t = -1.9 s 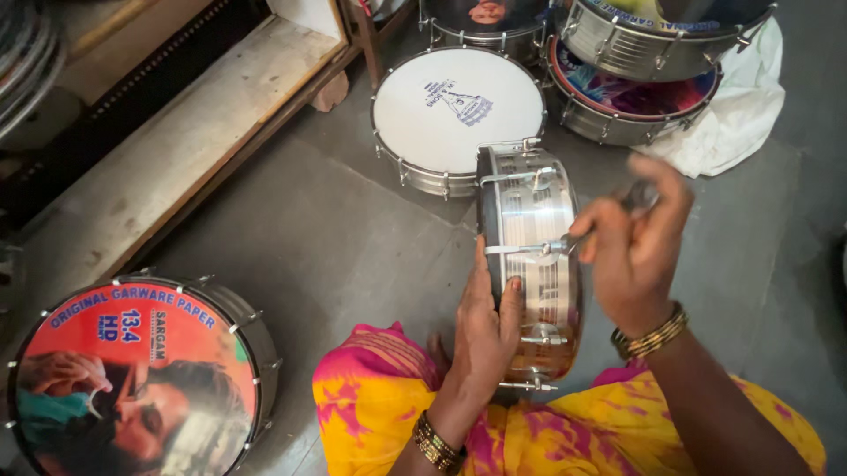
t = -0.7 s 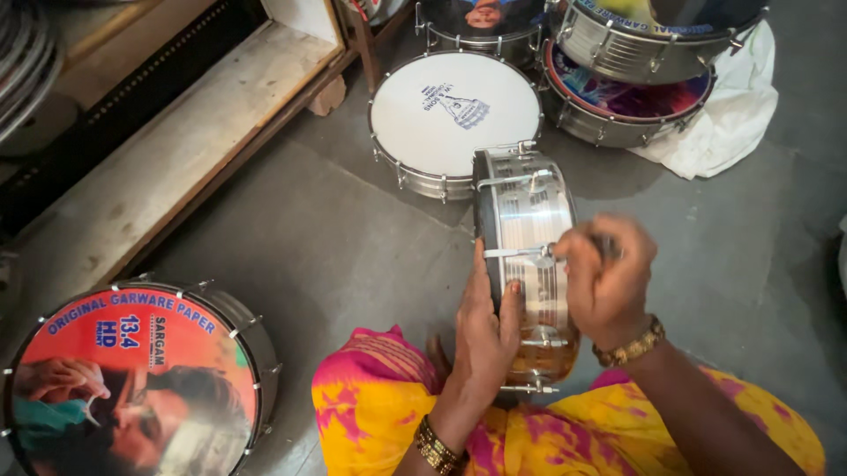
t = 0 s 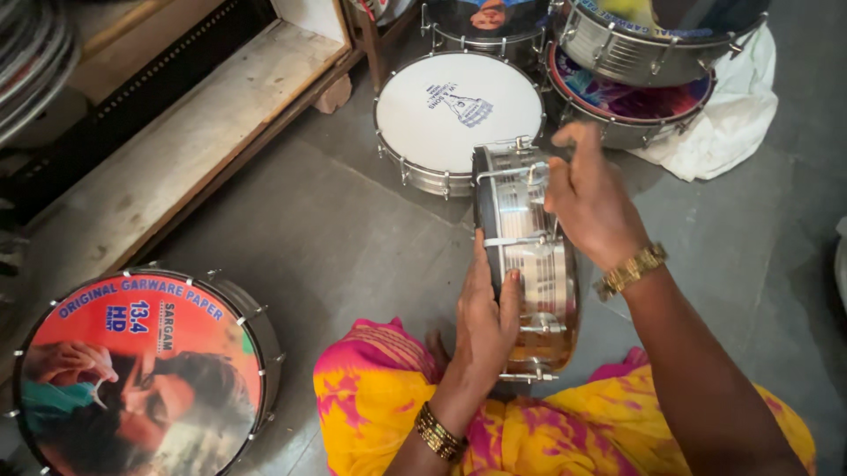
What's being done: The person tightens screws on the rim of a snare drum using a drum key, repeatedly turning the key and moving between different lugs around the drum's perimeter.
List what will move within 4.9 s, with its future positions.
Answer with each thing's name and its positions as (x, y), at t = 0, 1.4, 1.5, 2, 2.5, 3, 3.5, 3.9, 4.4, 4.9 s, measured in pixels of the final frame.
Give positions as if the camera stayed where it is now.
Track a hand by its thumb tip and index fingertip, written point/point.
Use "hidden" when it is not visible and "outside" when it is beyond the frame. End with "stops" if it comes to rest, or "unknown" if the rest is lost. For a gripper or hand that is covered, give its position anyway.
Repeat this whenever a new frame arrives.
small metal wrench (drum key): (561, 189) (582, 167) (598, 181) (570, 199) (597, 179) (575, 200) (598, 189) (580, 210) (555, 193) (579, 210)
right hand: (552, 159)/(560, 138) (580, 132)/(587, 109) (603, 156)/(614, 129) (569, 170)/(576, 148) (604, 149)/(612, 124) (573, 173)/(582, 148) (600, 154)/(612, 125) (578, 191)/(593, 162) (537, 166)/(531, 150) (577, 190)/(591, 165)

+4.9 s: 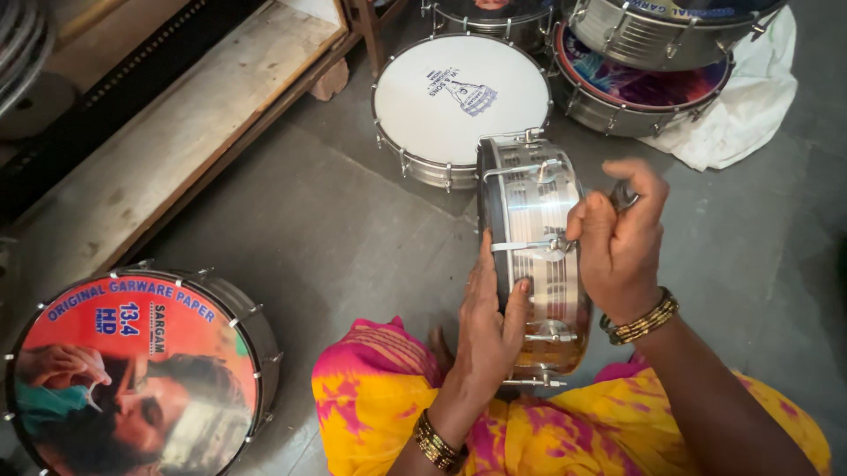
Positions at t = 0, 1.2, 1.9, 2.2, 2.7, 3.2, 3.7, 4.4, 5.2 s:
steel snare drum with dark printed head: (533, 258) (531, 256) (538, 263) (544, 285) (564, 305) (572, 294) (561, 290) stops
small metal wrench (drum key): (594, 217) (599, 232) (588, 200) (595, 240) (634, 296) (735, 281) (636, 277) (654, 275) (657, 293)
left hand: (520, 282)/(483, 234) (518, 281)/(482, 234) (521, 284)/(486, 234) (528, 292)/(478, 241) (547, 300)/(485, 250) (543, 301)/(509, 242) (540, 321)/(501, 256) (548, 336)/(513, 268) (546, 331)/(513, 267)
right hand: (593, 196)/(609, 168) (596, 224)/(620, 199) (580, 164)/(587, 137) (593, 217)/(598, 186) (642, 278)/(649, 247) (754, 267)/(794, 245) (635, 274)/(669, 258) (660, 264)/(698, 238) (658, 280)/(701, 268)

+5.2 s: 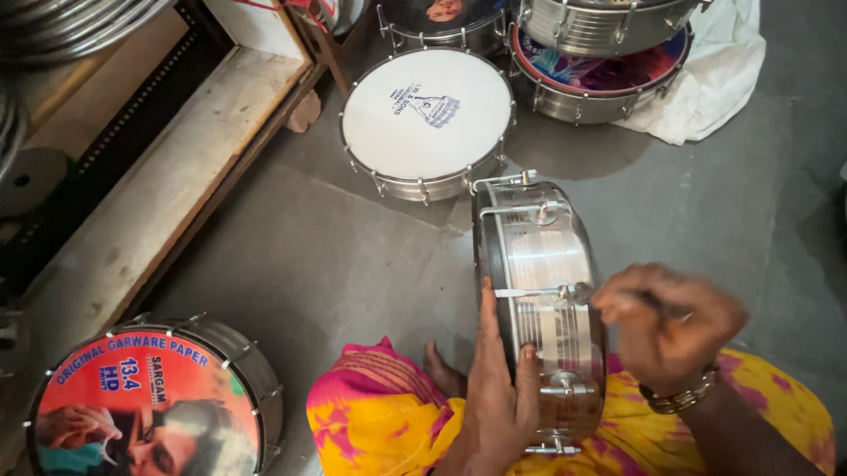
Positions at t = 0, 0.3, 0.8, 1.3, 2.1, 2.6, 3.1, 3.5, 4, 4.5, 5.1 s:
small metal wrench (drum key): (627, 301) (624, 280) (635, 308) (587, 243) (583, 241) (602, 294) (576, 235) (604, 295) (590, 238) (620, 284) (612, 282)
right hand: (630, 286)/(665, 274) (624, 257)/(645, 234) (643, 286)/(649, 277) (574, 205)/(571, 182) (571, 205)/(563, 180) (608, 288)/(621, 280) (560, 201)/(551, 182) (606, 284)/(613, 266) (575, 200)/(565, 178) (624, 275)/(639, 252) (619, 265)/(625, 247)

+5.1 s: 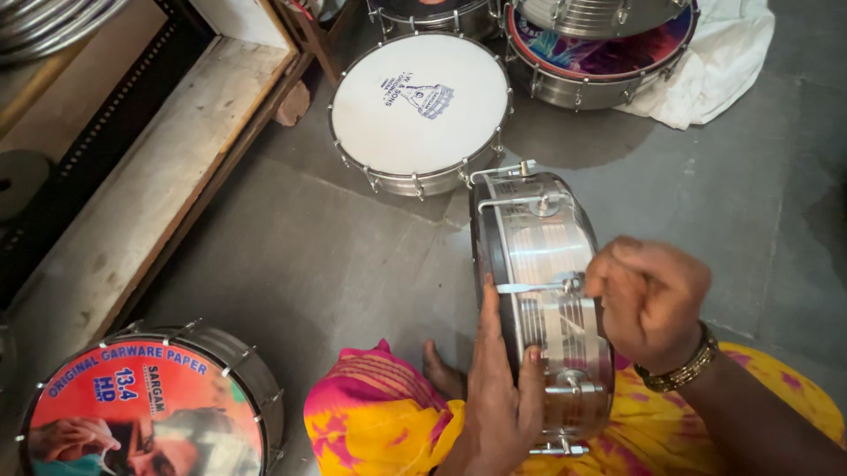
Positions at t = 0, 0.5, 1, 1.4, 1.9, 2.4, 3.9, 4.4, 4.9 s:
steel snare drum with dark printed head: (543, 304) (537, 312) (535, 302) (540, 318) (541, 309) (546, 306) (536, 311) (543, 332) (541, 308)
small metal wrench (drum key): (609, 280) (625, 237) (582, 262) (585, 233) (609, 265) (605, 230) (596, 234) (609, 237) (633, 247)
left hand: (529, 351)/(484, 288) (524, 345)/(469, 281) (522, 344)/(474, 280) (530, 346)/(483, 279) (529, 352)/(483, 282) (530, 358)/(487, 289) (523, 352)/(476, 284) (534, 361)/(492, 293) (524, 353)/(482, 284)
right hand: (617, 262)/(622, 244) (632, 212)/(637, 174) (585, 247)/(587, 219) (565, 195)/(551, 172) (621, 242)/(634, 209) (598, 203)/(603, 158) (598, 197)/(599, 176) (615, 184)/(609, 169) (658, 210)/(667, 192)

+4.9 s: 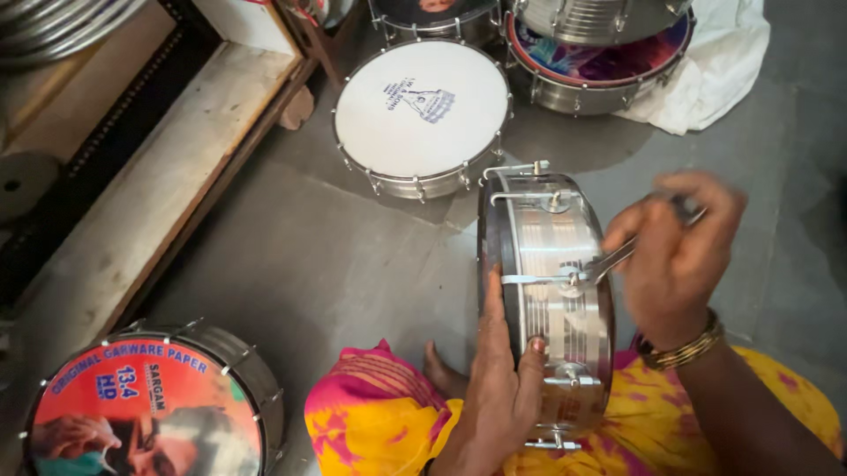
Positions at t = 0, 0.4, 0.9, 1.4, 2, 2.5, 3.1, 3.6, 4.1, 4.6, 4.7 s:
steel snare drum with dark printed head: (545, 301) (542, 292) (548, 324) (545, 311) (547, 309) (561, 319) (552, 326) (537, 318) (535, 317) (537, 303) (538, 303)
small metal wrench (drum key): (635, 241) (604, 236) (594, 210) (597, 250) (578, 211) (697, 177) (637, 268) hidden hidden hidden hidden
left hand: (528, 346)/(487, 278) (529, 335)/(485, 266) (536, 333)/(488, 271) (529, 326)/(482, 266) (525, 325)/(485, 256) (539, 330)/(491, 264) (492, 270)/(474, 241) (478, 248)/(443, 216) (478, 252)/(456, 219) (494, 292)/(459, 242) (496, 304)/(458, 254)
right hand: (659, 205)/(668, 187) (605, 205)/(616, 179) (592, 159)/(583, 140) (603, 231)/(621, 211) (572, 161)/(567, 137) (727, 135)/(735, 103) (638, 234)/(620, 241) (577, 269)/(565, 278) (552, 299)/(545, 312) (543, 278)/(539, 290) (544, 276)/(541, 288)

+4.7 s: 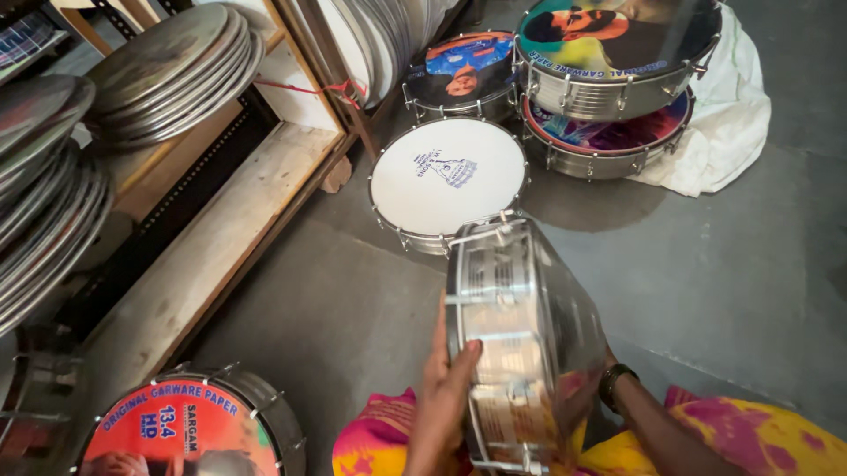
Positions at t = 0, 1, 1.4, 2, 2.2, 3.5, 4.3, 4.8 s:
steel snare drum with dark printed head: (520, 344) (509, 344) (507, 349) (500, 352) (502, 354) (508, 351) (514, 353) (517, 345)
small metal wrench (drum key): hidden (635, 280) (611, 354) (564, 369) (556, 312) (592, 300) (576, 303) (582, 369)
left hand: (478, 345)/(448, 299) (480, 368)/(438, 320) (482, 382)/(437, 335) (494, 402)/(456, 347) (494, 402)/(457, 346) (500, 396)/(462, 342) (515, 406)/(474, 350) (509, 405)/(473, 349)
right hand: (553, 319)/(551, 332) (633, 257)/(631, 263) (628, 345)/(639, 313) (561, 362)/(571, 336) (554, 293)/(551, 269) (598, 281)/(603, 265) (571, 274)/(566, 253) (587, 350)/(588, 330)

